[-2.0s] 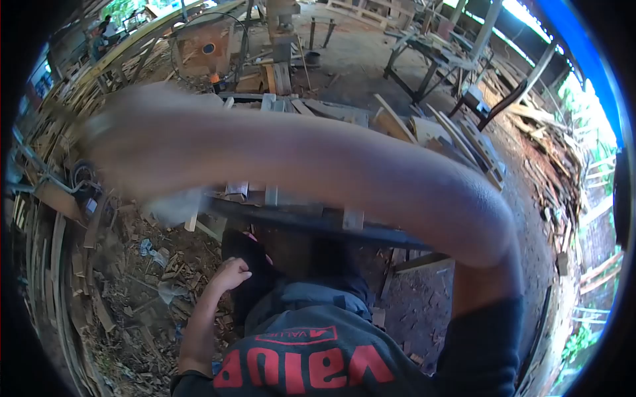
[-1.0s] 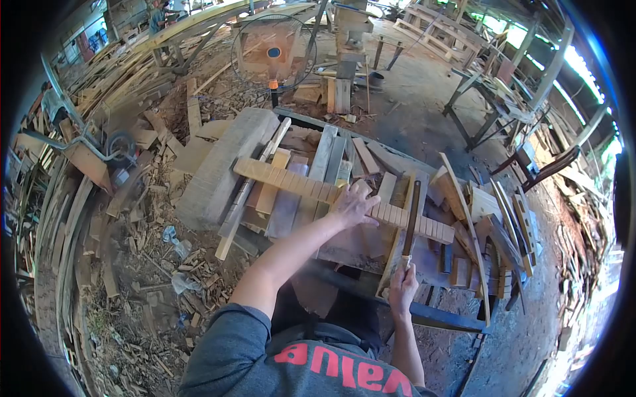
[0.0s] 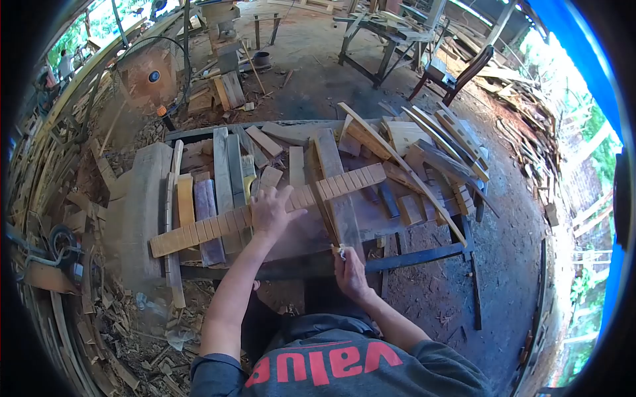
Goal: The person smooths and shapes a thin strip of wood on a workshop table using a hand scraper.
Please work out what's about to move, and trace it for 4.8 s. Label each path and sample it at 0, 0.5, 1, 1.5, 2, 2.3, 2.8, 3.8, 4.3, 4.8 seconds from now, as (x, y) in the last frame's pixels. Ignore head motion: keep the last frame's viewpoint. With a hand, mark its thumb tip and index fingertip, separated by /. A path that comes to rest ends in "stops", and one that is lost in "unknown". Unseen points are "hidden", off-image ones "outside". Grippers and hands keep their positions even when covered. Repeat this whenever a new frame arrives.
long grooved wooden strip: (268, 208) (265, 206) (270, 211) (272, 211) (268, 213) (257, 216) (257, 215) (269, 212) stops
thin metal scraper blade with wrapped handle: (326, 215) (374, 198) (371, 176) (333, 196) (330, 187) (329, 185) (326, 186) (323, 166) (338, 204) (320, 177)
left hand: (303, 212)/(289, 190) (303, 208)/(287, 186) (306, 212)/(290, 196) (320, 181)/(313, 194) (320, 180)/(316, 194) (319, 180)/(317, 193) (319, 180)/(318, 195) (315, 178)/(311, 187) (312, 179)/(306, 186) (311, 183)/(306, 195)
right hand: (337, 258)/(338, 251) (363, 243)/(364, 241) (366, 227)/(369, 231) (350, 238)/(355, 239) (348, 231)/(351, 230) (350, 231)/(350, 227) (349, 231)/(351, 230) (342, 209)/(343, 209) (358, 254)/(362, 255) (336, 220)/(339, 218)

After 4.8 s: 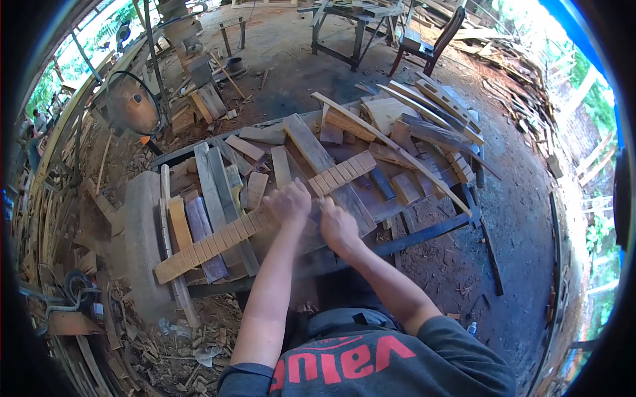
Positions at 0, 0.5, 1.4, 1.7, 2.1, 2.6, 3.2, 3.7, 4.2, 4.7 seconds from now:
long grooved wooden strip: (264, 217) (264, 218) (262, 217) (262, 218) (262, 217) (261, 219) (254, 222) (252, 223) stops
thin metal scraper blade with wrapped handle: (303, 173) (304, 172) (300, 166) (346, 235) (311, 195) (301, 181) (306, 193) (294, 176) (293, 173) (301, 184)
right hand: (328, 214)/(331, 210) (329, 215)/(331, 212) (322, 205)/(324, 201) (374, 276)/(377, 274) (339, 242)/(342, 241) (326, 222)/(329, 220) (330, 232)/(334, 230) (320, 212)/(323, 208) (319, 211)/(321, 206) (325, 222)/(326, 210)

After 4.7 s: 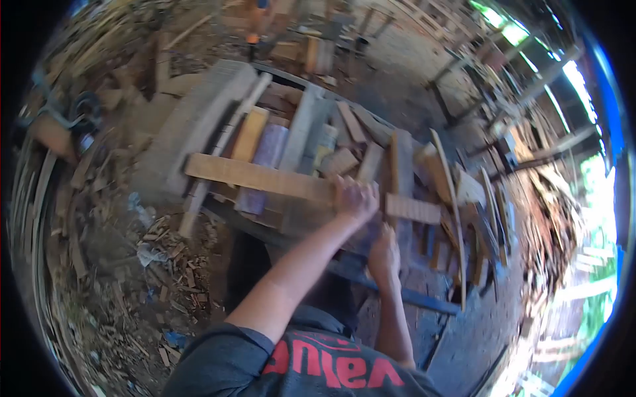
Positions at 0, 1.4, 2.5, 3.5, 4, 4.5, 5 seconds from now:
long grooved wooden strip: (316, 190) (310, 188) (190, 344) (309, 180) (311, 181) (318, 185) (316, 186)
thin metal scraper blade with wrapped handle: (385, 194) (386, 198) (390, 195) (388, 196) (386, 186) (386, 177) (386, 180)
right hand: (380, 238)/(385, 229) (385, 245)/(386, 237) (382, 245)/(385, 244) (387, 245)/(388, 253) (385, 226)/(393, 216) (387, 218)/(386, 216) (385, 220)/(384, 220)

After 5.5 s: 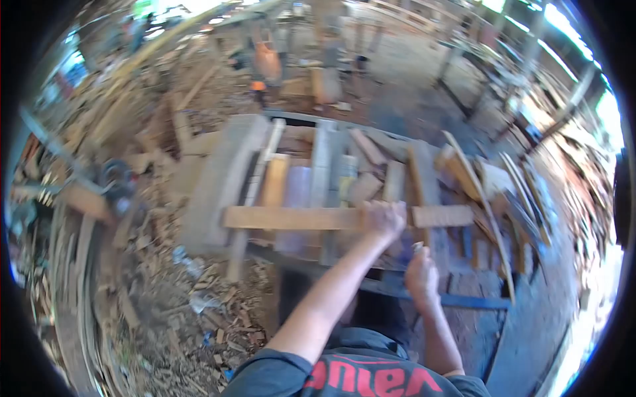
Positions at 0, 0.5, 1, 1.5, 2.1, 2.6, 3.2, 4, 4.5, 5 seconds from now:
long grooved wooden strip: (350, 218) (359, 219) (359, 219) (359, 219) (360, 219) (359, 218) (362, 218) (367, 218) stops
thin metal scraper blade with wrapped handle: (411, 208) (414, 216) (420, 251) (409, 230) (404, 201) (402, 193) (407, 216) (438, 241) (426, 226) (427, 213)
left hand: (403, 205)/(392, 214) (401, 204)/(390, 213) (400, 202)/(391, 210) (396, 206)/(390, 212) (397, 204)/(389, 211) (397, 204)/(390, 212) (398, 203)/(390, 211) (398, 204)/(390, 207) (418, 203)/(405, 212) (417, 202)/(405, 212)
right hand: (418, 256)/(421, 256) (417, 261)/(419, 261) (422, 297)/(424, 299) (410, 278)/(414, 279) (408, 249)/(411, 248) (407, 233)/(410, 231) (409, 264)/(412, 262) (435, 290)/(438, 294) (428, 272)/(430, 273) (428, 259)/(429, 258)

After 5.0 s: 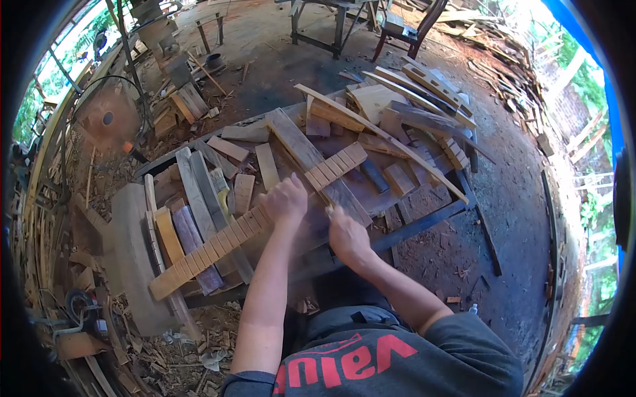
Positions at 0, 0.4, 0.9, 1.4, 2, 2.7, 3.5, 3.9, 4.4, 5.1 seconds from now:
thin metal scraper blade with wrapped handle: (308, 180) (310, 184) (337, 216) (328, 192) (319, 180) (349, 201) (324, 169) (354, 193) (320, 155) (346, 186)
left hand: (292, 175)/(290, 190) (292, 176)/(290, 191) (293, 176)/(291, 190) (307, 178)/(292, 187) (305, 176)/(292, 189) (304, 174)/(295, 180) (310, 171)/(300, 181) (311, 172)/(299, 181) stops
right hand: (336, 222)/(338, 219) (339, 225)/(340, 222) (369, 260)/(374, 257) (361, 233)/(365, 231) (346, 218)/(348, 215) (378, 245)/(383, 244) (351, 208)/(352, 204) (380, 237)/(386, 237) (348, 192)/(351, 189) (376, 228)/(377, 223)

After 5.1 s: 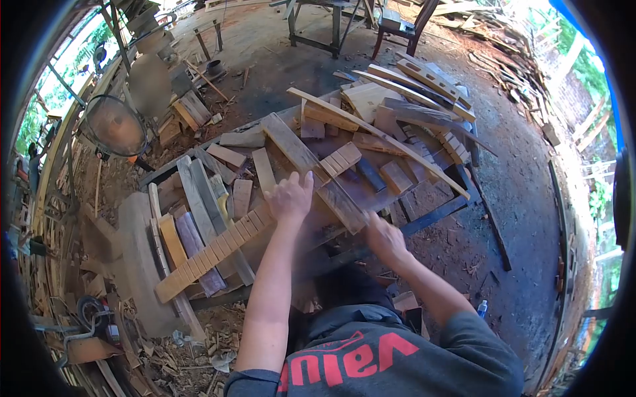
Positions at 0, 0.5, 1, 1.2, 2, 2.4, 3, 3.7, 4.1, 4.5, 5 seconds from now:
long grooved wooden strip: (258, 220) (259, 218) (261, 217) (260, 218) (254, 222) (254, 223) (250, 226) (247, 226) (247, 227) (245, 228) (251, 225)
thin metal scraper blade with wrapped handle: (341, 187) (344, 176) (320, 153) (330, 171) (358, 179) (347, 173) (326, 153) (335, 162) (324, 148) (322, 148) (335, 161)
left hand: (309, 174)/(296, 184) (314, 165)/(303, 171) (314, 167)/(302, 171) (314, 166)/(304, 173) (325, 167)/(304, 172) (332, 168)/(305, 173) (320, 165)/(306, 172) stops
right hand: (372, 228)/(373, 223) (372, 217)/(378, 216) (348, 187)/(349, 182) (360, 203)/(361, 199) (382, 216)/(388, 217) (373, 209)/(377, 209) (354, 183)/(359, 181) (360, 190)/(361, 190) (354, 180)/(356, 179) (351, 178)/(354, 177) (364, 194)/(366, 188)

